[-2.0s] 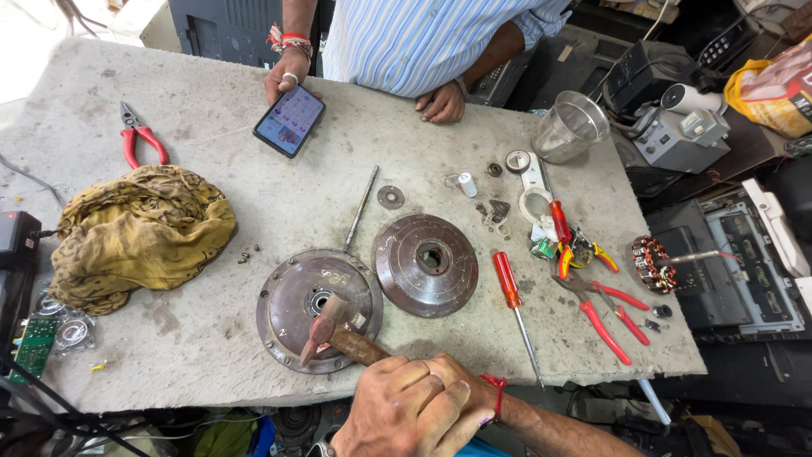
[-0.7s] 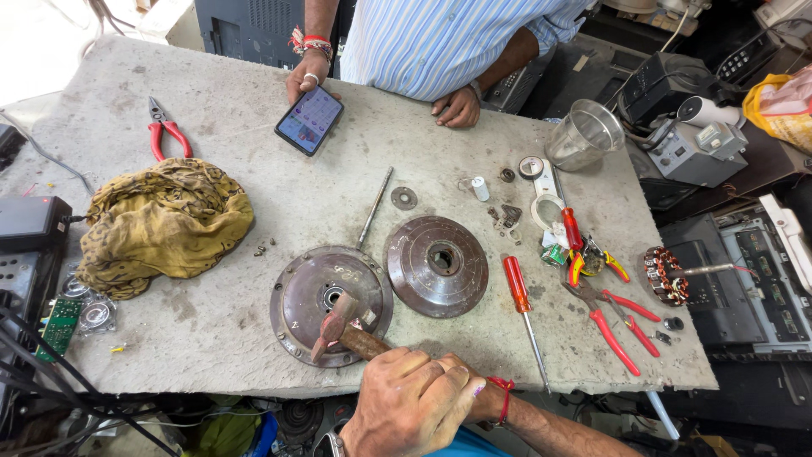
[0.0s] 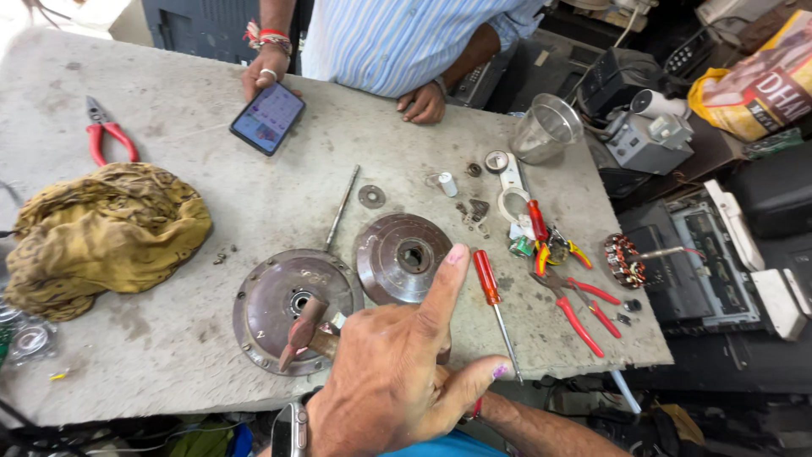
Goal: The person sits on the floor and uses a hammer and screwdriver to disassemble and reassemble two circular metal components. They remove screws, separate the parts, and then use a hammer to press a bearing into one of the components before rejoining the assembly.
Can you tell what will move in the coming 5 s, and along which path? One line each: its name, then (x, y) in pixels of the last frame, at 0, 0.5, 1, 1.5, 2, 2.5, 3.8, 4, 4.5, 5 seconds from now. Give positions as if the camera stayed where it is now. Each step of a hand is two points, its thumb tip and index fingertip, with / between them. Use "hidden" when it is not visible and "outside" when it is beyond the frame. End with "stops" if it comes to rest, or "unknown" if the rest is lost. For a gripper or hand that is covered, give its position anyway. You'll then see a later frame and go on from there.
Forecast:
wooden-handled hammer: (325, 343) (336, 340) (361, 350) (359, 348) (364, 343) (360, 339) (369, 336) (371, 343) (367, 337) (349, 355)
left hand: (500, 372)/(443, 249) (484, 331)/(480, 221) (297, 213)/(175, 111) (311, 293)/(239, 225) (348, 305)/(246, 197) (361, 405)/(320, 373) (250, 155)/(136, 101) (490, 249)/(414, 103) (680, 395)/(739, 364) (397, 405)/(392, 399)
right hand: (389, 412)/(374, 380) (390, 413)/(374, 378) (390, 409)/(404, 396) (391, 408)/(403, 394) (393, 404)/(403, 393) (388, 406)/(401, 392) (391, 399)/(401, 394) (393, 404)/(404, 397) (393, 401)/(403, 391) (386, 407)/(393, 392)

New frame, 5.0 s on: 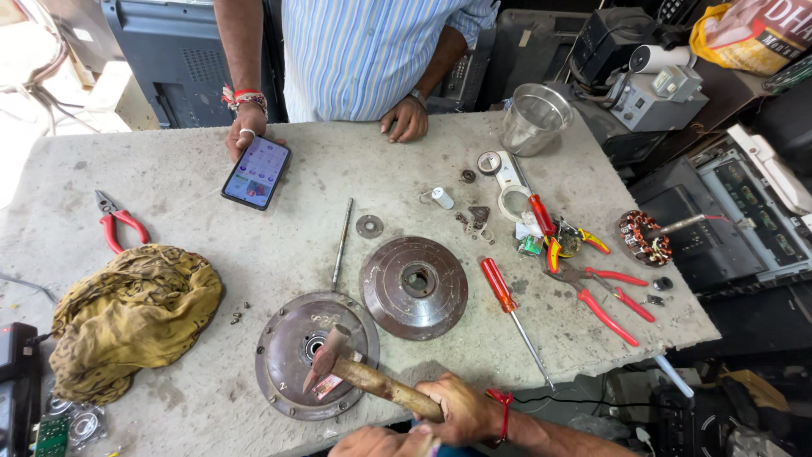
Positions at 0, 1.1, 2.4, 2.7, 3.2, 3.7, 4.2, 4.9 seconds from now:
wooden-handled hammer: (374, 383) (393, 375) (372, 340) (375, 329) (375, 332) (393, 313) (402, 290) (398, 299)
left hand: (426, 430)/(418, 426) outside outside outside (280, 435)/(249, 420) (261, 434)/(243, 407) (254, 436)/(239, 403) (256, 437)/(247, 401)
right hand: (418, 431)/(424, 413) (446, 396)/(450, 394) (428, 357)/(401, 330) (434, 355)/(407, 326) (433, 356)/(401, 328) (436, 352)/(418, 323) (452, 343)/(437, 312) (446, 346)/(428, 319)

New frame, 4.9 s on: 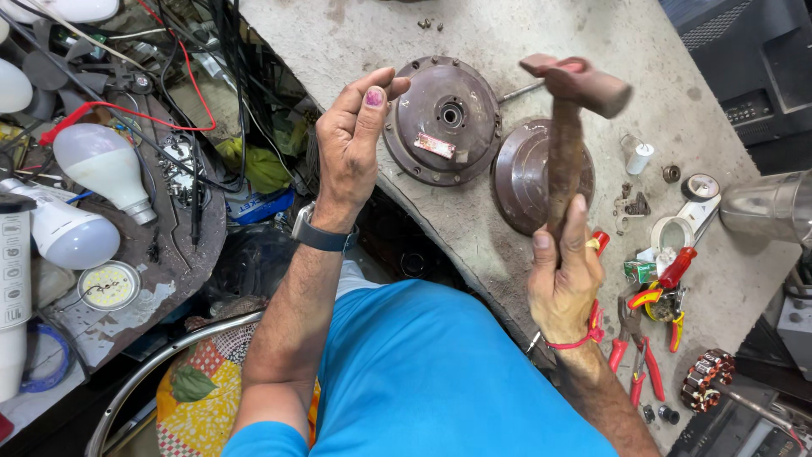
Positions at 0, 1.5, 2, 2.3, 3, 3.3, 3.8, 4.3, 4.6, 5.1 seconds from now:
wooden-handled hammer: (566, 155) (607, 330) (598, 308) (618, 295) (611, 302) stops
flanged metal motor cover with stickers: (441, 121) (441, 121) (441, 121) (441, 121) (456, 85) (383, 40) (381, 40) (405, 55) (499, 112) (428, 64)
domed brown metal motor cover: (540, 176) (540, 176) (540, 176) (540, 176) (619, 156) (640, 156) (656, 159) (516, 220) (521, 207) (518, 204)
worn ball bearing: (450, 116) (450, 116) (450, 116) (450, 116) (450, 116) (450, 116) (450, 116) (450, 116) (486, 130) (547, 153)
left hand: (377, 98)/(391, 73) (464, 163)/(473, 140) (439, 180)/(441, 163) (434, 192)/(435, 164) (467, 121)/(433, 45) outside/(382, 9) (361, 5)/(371, 12) (436, 113)/(395, 40) (485, 173)/(508, 96) (440, 122)/(424, 52)
right hand: (536, 232)/(571, 194) (586, 364)/(616, 359) (594, 343)/(614, 338) (599, 280)/(619, 273) (651, 181)/(658, 148) (697, 162)/(674, 141) (715, 176)/(689, 147) (484, 279)/(523, 219) (475, 264)/(520, 207) (429, 164)/(445, 125)

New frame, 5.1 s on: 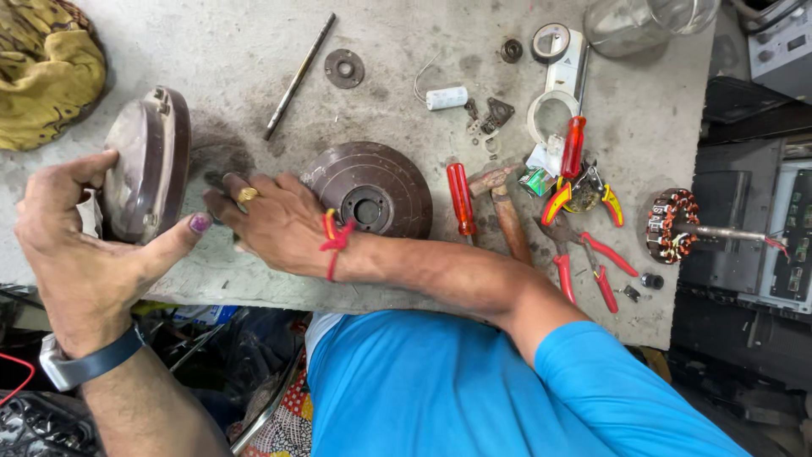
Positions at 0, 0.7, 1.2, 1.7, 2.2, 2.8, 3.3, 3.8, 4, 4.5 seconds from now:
flanged metal motor cover with stickers: (147, 165) (201, 196) (198, 203) (200, 203) (210, 190) stops
worn ball bearing: (329, 171) (434, 136) (523, 40) (523, 42) (280, 2) (266, 21) (254, 37) stops
dark worn ball bearing: (510, 51) (510, 51) (514, 50) (516, 48) (276, 9) (267, 30) (259, 47) stops
shiny new ball bearing: hidden hidden hidden hidden hidden hidden outside (11, 172) (144, 174) (363, 241)
clear plastic bearing wrapper: hidden hidden hidden hidden hidden hidden outside (8, 174) (139, 179) (355, 245)
stained yellow cloth: (44, 70) (44, 70) (44, 70) (44, 70) (44, 70) (44, 70) (1, 14) (12, 76) stops
left hand: (198, 223)/(110, 180) (277, 239)/(217, 191) (278, 263)/(223, 206) (287, 244)/(230, 204) (283, 221)/(213, 187) outside outside (31, 182)/outside (149, 192)/(106, 156) (343, 262)/(332, 233)
right hand: (244, 246)/(223, 203) (453, 147)/(431, 112) (516, 60)/(514, 27) (516, 59)/(512, 32) (286, 20)/outside (152, 103)/(138, 65) outside outside (142, 159)/(139, 168) (363, 257)/(359, 232)

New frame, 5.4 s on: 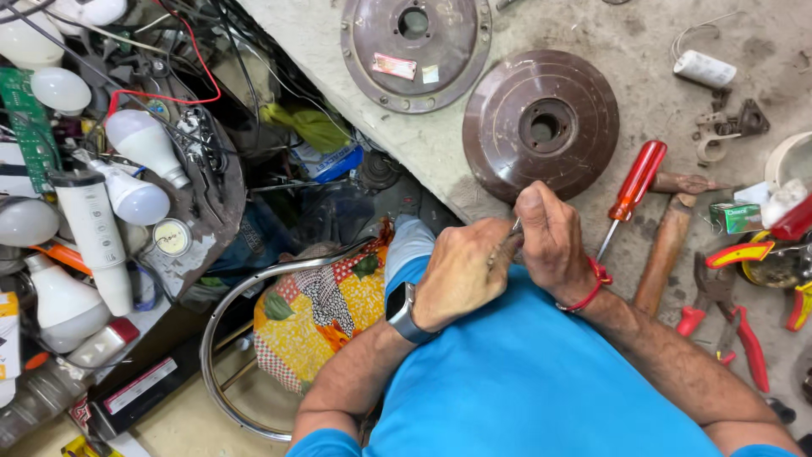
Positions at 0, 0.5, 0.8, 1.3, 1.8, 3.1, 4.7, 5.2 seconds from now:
shiny new ball bearing: (516, 230) (514, 237) (510, 252) (516, 222) (527, 227) (554, 126) (548, 126) (546, 125)
clear plastic bearing wrapper: (514, 231) (513, 238) (506, 251) (515, 222) (519, 228) (384, 152) hidden hidden
left hand: (513, 244)/(508, 240) (515, 251)/(502, 255) (497, 254)/(504, 239) (507, 243)/(503, 239) (504, 249)/(494, 250) (374, 169)/(383, 177) unknown
right hand: (525, 192)/(524, 215) (526, 200)/(517, 224) (521, 217)/(519, 246) (517, 236)/(501, 219) (548, 219)/(518, 210) (554, 137)/(579, 113) (546, 141)/(578, 111) (600, 187)/(636, 172)

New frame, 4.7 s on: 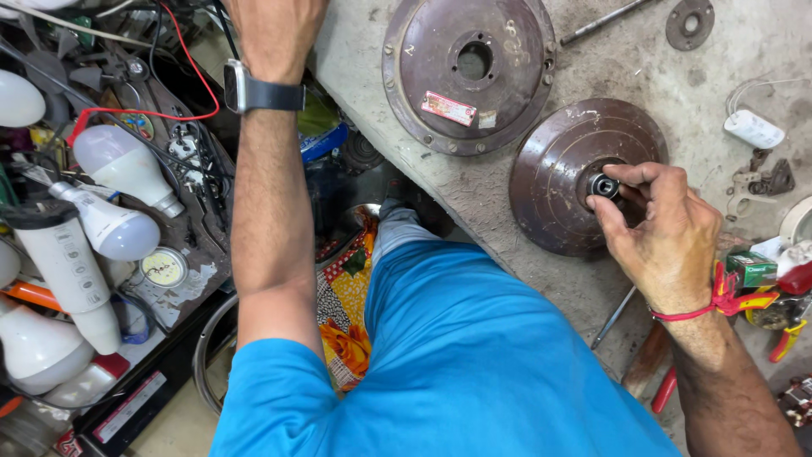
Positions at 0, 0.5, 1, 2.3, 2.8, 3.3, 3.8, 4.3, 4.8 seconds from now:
wooden-handled hammer: (650, 355) (650, 355) (685, 298) (622, 340) (667, 328) (690, 312) (726, 339) (653, 292) (730, 330)
right hand: (596, 197)/(638, 176) (649, 254)/(689, 247) (653, 294)/(698, 302) (596, 321)/(693, 279) (682, 269)/(709, 230) (707, 227)/(761, 193) (788, 281)/outside (658, 207)/(682, 180) (749, 248)/(805, 215)

